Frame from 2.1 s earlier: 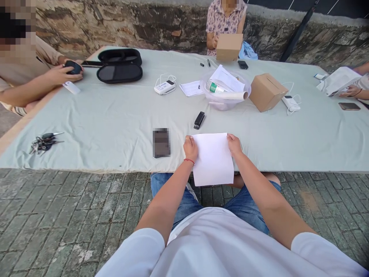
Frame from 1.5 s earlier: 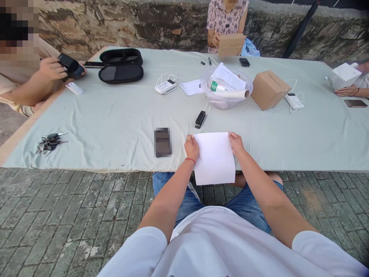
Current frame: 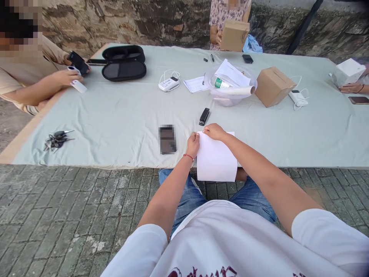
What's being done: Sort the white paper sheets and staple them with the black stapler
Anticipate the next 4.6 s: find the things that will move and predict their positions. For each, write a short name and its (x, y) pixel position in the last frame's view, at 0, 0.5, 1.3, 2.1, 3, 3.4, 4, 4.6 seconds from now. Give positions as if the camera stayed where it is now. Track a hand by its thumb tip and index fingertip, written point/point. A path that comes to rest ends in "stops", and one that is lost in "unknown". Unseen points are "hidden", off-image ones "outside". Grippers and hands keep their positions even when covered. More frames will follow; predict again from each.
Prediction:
stack of white paper sheets: (216, 157) (222, 156) (218, 155) (209, 155) (207, 155) stops
right hand: (203, 131)/(205, 135) (210, 133)/(212, 136) (207, 129)/(212, 134) (205, 126)/(208, 130) (211, 126)/(213, 131) (214, 125)/(216, 130) (194, 106)/(196, 102) (193, 109)/(193, 109)

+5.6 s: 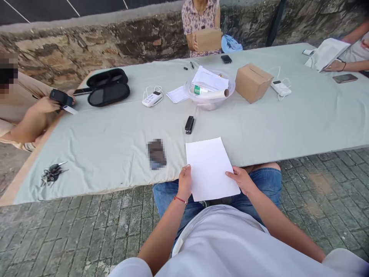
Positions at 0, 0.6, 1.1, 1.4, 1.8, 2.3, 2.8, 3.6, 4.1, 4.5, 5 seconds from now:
stack of white paper sheets: (210, 168) (218, 171) (226, 167) (221, 169) (225, 165) (221, 163) (215, 165) (218, 165) (212, 167) stops
left hand: (190, 165)/(194, 168) (198, 176)/(199, 177) (194, 174)/(196, 175) (197, 176)/(197, 173) (192, 178)/(190, 173) (192, 177)/(192, 175) (191, 177)/(191, 175) (193, 177)/(190, 173) (190, 175)/(191, 175) (189, 175)/(188, 175) (188, 175)/(186, 172)
right hand: (226, 173)/(226, 172) (234, 177)/(233, 174) (252, 171)/(253, 165) (238, 180)/(237, 174) (249, 174)/(251, 167) (244, 173)/(244, 166) (232, 172)/(232, 165) (242, 171)/(241, 166) (230, 171)/(228, 166) (228, 169)/(226, 163) (232, 168)/(229, 163)

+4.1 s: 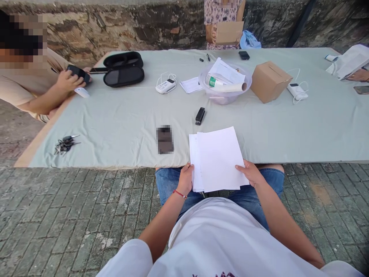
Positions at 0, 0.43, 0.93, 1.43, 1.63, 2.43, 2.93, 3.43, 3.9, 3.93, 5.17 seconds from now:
right hand: (235, 166)/(233, 161) (234, 163)/(231, 158) (237, 163)/(235, 159) (237, 163)/(235, 159) (234, 162)/(232, 158) (236, 161)/(235, 158) (239, 163)/(237, 161) (232, 163)/(231, 163) (242, 161)/(242, 159) (243, 161)/(243, 159) (236, 161)/(236, 163)

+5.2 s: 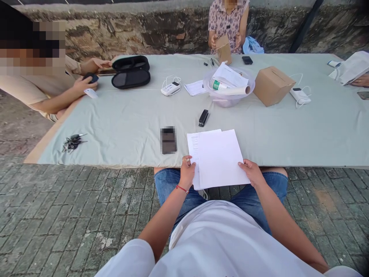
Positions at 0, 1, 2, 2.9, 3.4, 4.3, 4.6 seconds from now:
stack of white paper sheets: (217, 158) (228, 157) (213, 162) (219, 160) (221, 161) (222, 158) (216, 162)
left hand: (196, 162)/(192, 158) (198, 161)/(195, 160) (196, 165)/(196, 164) (197, 162)/(196, 162) (195, 161)/(195, 163) (197, 161)/(199, 162) (200, 161)/(198, 161)

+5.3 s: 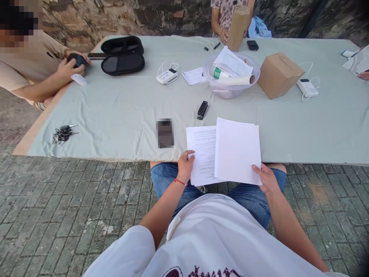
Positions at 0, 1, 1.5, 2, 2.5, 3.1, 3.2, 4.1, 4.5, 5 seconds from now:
stack of white paper sheets: (224, 152) (215, 155) (222, 153) (211, 154) (217, 154) (212, 154) (211, 155) (220, 140) (220, 117) (220, 126)
left hand: (196, 155)/(194, 152) (195, 154)/(193, 157) (194, 154)/(190, 151) (192, 151)/(194, 155) (195, 153)/(191, 155) (190, 148)/(193, 153) (191, 147)/(193, 153) (198, 149)/(196, 145) (205, 128)/(200, 112) (206, 135)/(205, 122)
right hand: (252, 166)/(250, 161) (238, 165)/(237, 162) (252, 162)/(251, 159) (231, 162)/(230, 159) (244, 162)/(245, 163) (237, 158)/(238, 158) (232, 159)/(232, 159) (237, 152)/(237, 142) (238, 134)/(235, 115) (233, 133)/(230, 120)

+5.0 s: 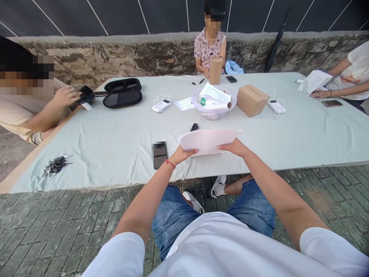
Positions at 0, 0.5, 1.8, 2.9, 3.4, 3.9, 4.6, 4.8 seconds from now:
stack of white paper sheets: (209, 142) (208, 157) (213, 176) (212, 183) (215, 185) (208, 180) (208, 172) (209, 169)
left hand: (198, 151)/(195, 140) (198, 158)/(199, 156) (201, 161)/(205, 162) (208, 167)/(214, 171) (210, 168)/(215, 173) (195, 163)/(200, 165) (194, 154)/(197, 158) (194, 152)/(197, 155)
right hand: (220, 147)/(216, 136) (225, 165)/(223, 168) (242, 153)/(237, 151) (210, 153)/(207, 155) (208, 152)/(208, 156) (216, 149)/(217, 154) (223, 146)/(221, 147) (222, 147)/(220, 148)

